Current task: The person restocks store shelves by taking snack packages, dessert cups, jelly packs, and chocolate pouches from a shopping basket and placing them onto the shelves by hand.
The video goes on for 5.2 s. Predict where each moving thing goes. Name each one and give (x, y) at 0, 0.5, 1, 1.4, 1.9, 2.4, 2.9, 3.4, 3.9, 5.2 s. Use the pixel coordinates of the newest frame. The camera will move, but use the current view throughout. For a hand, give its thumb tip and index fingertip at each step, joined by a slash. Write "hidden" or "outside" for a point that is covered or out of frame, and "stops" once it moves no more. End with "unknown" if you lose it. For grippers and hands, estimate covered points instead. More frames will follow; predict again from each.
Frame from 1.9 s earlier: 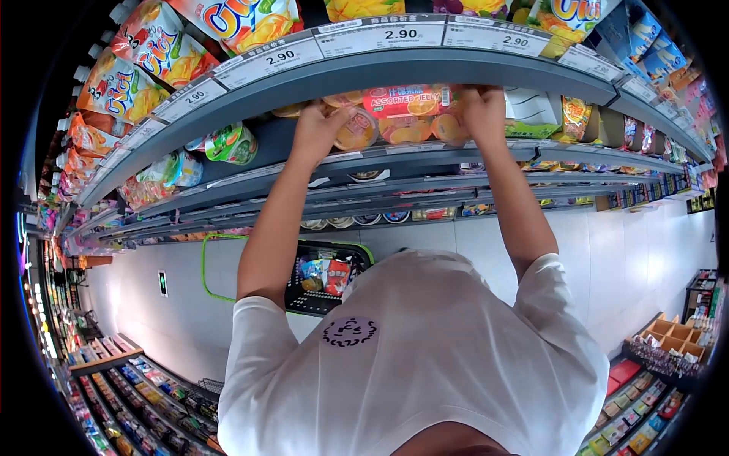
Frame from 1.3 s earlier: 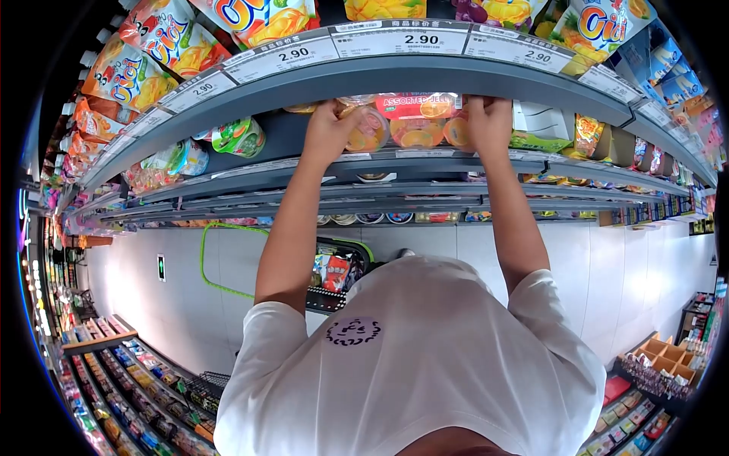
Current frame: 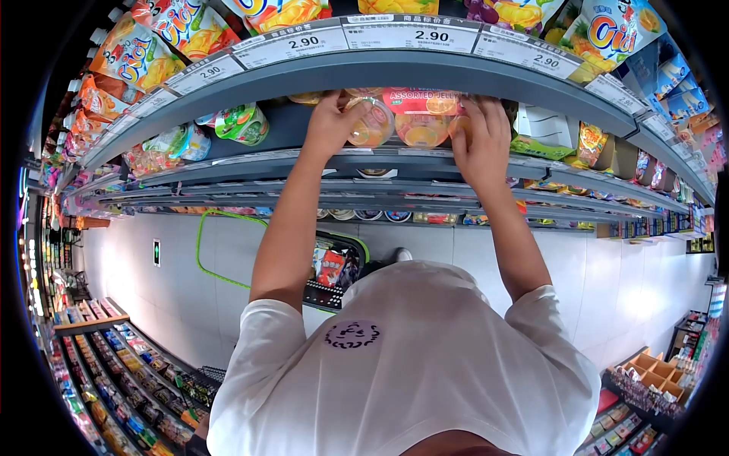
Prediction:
right hand: (466, 127)/(471, 101) (467, 142)/(471, 113) (474, 163)/(476, 131) stops

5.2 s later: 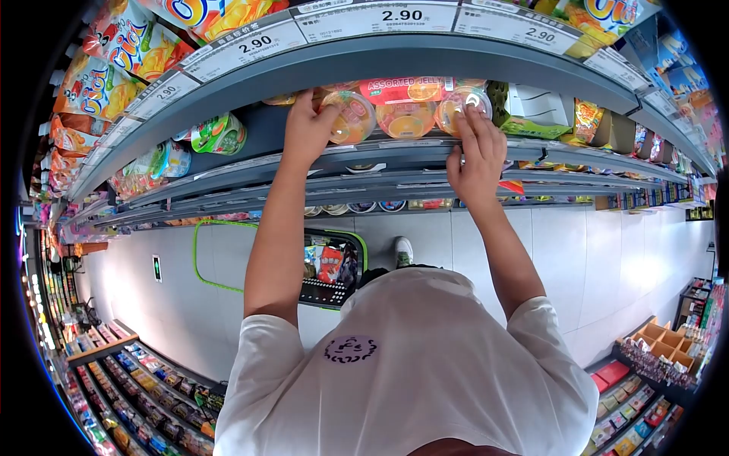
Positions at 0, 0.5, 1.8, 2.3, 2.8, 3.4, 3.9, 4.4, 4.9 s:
orange-lidded fruit jelly cup: hidden hidden hidden (300, 270) (300, 270) (300, 270) (300, 269) (299, 269) (301, 286)
green-lidded yellow jelly cup: hidden hidden hidden hidden hidden hidden (310, 269) (308, 268) (308, 284)
left hand: (337, 104)/(329, 84) (308, 152)/(303, 121) (314, 295)/(315, 289) (297, 324)/(297, 320) (287, 303)/(290, 301) (299, 275)/(297, 272) (304, 269)/(300, 266) (303, 274)/(301, 263) (306, 294)/(306, 278)
right hand: (465, 147)/(464, 116) (464, 151)/(460, 122) (370, 272)/(378, 272) (324, 286)/(335, 293) (308, 311)/(315, 311) (308, 274)/(312, 275) (309, 272)/(311, 273) (310, 275)/(313, 275) (309, 288)/(315, 289)

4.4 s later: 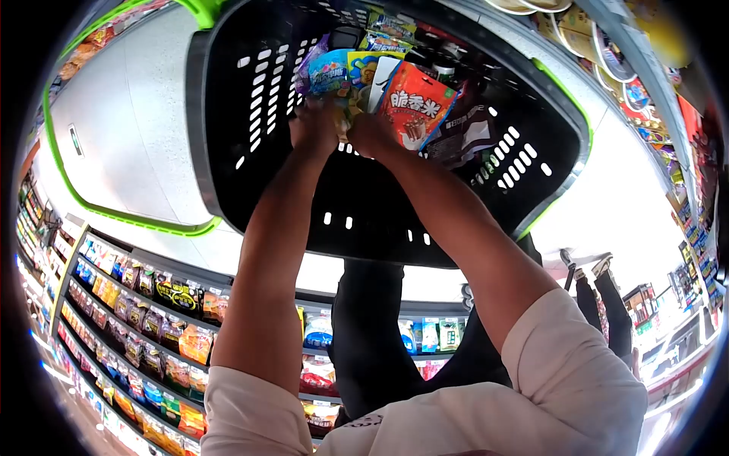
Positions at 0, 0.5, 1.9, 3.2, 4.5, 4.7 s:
orange-lidded fruit jelly cup: (322, 113) (392, 263) hidden hidden hidden hidden
green-lidded yellow jelly cup: (350, 113) (419, 268) hidden hidden hidden hidden
left hand: (333, 129)/(328, 96) (411, 295)/(411, 231) unknown
right hand: (354, 134)/(359, 131) (426, 276)/(439, 269) unknown

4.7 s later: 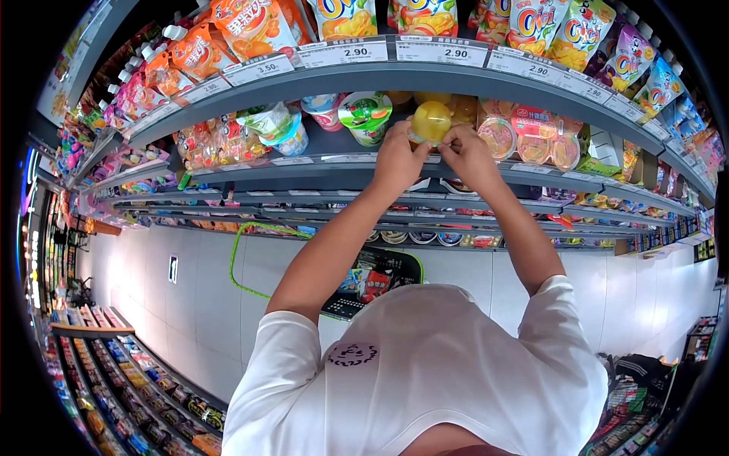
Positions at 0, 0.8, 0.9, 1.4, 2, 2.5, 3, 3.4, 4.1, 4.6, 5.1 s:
green-lidded yellow jelly cup: (432, 121) (419, 120) (419, 119) (416, 118) (414, 118) (415, 118) (415, 118) (415, 118) hidden hidden hidden
left hand: (427, 145)/(412, 121) (419, 155)/(398, 122) (421, 153)/(396, 122) (419, 174)/(400, 137) (416, 175)/(399, 138) (407, 184)/(397, 146) (384, 271)/(385, 265) (326, 332)/(326, 335) (339, 319)/(339, 317) (353, 307)/(351, 304) (353, 307)/(352, 304)
right hand: (444, 148)/(450, 141) (433, 141)/(441, 134) (433, 141)/(441, 134) (429, 142)/(438, 136) (428, 143)/(437, 136) (445, 178)/(445, 168) (424, 274)/(426, 273) (422, 278)/(424, 279) (365, 322)/(368, 323) (378, 292)/(380, 292) (378, 280)/(379, 271)

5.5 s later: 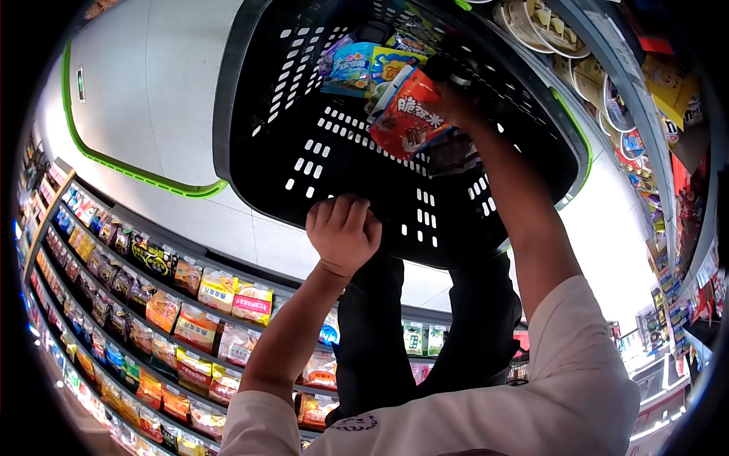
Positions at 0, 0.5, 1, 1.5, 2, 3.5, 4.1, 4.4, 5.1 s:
red crispy rice chocolate pouch: (410, 114) (398, 134) (403, 164) (394, 202) (401, 213) (418, 193) stops
white Dove chocolate pouch: (391, 92) (395, 111) (400, 137) (400, 167) (408, 183) (386, 169) (389, 173) (392, 174) (395, 173)
left hand: (364, 211)/(364, 202) (364, 212)/(364, 204) (368, 214)/(366, 201) (375, 214)/(371, 187) (380, 217)/(371, 213) (372, 216)/(369, 213) (377, 219)/(372, 220) stops
right hand: (424, 105)/(434, 91) (421, 138)/(421, 132) (425, 169)/(418, 164) (418, 203)/(410, 196) (422, 214)/(413, 209) (471, 127)/(481, 124) (468, 149)/(479, 133) (477, 136)/(486, 130) (470, 138)/(475, 132)

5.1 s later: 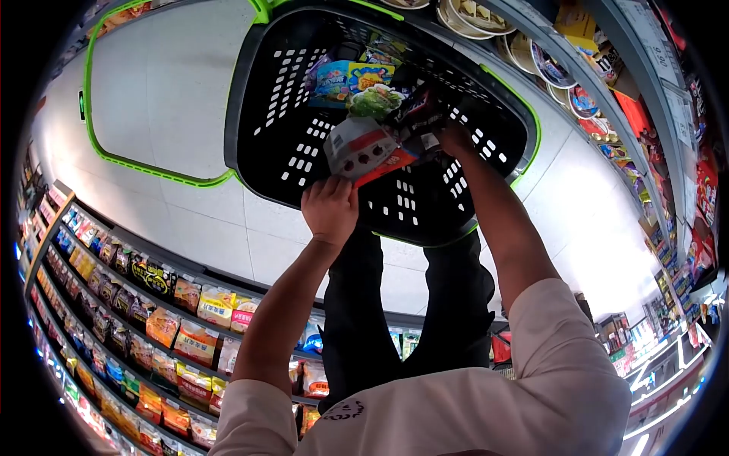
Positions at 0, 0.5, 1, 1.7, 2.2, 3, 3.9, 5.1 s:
right hand: (433, 126)/(438, 122) (426, 126)/(433, 123) (455, 150)/(455, 150) unknown

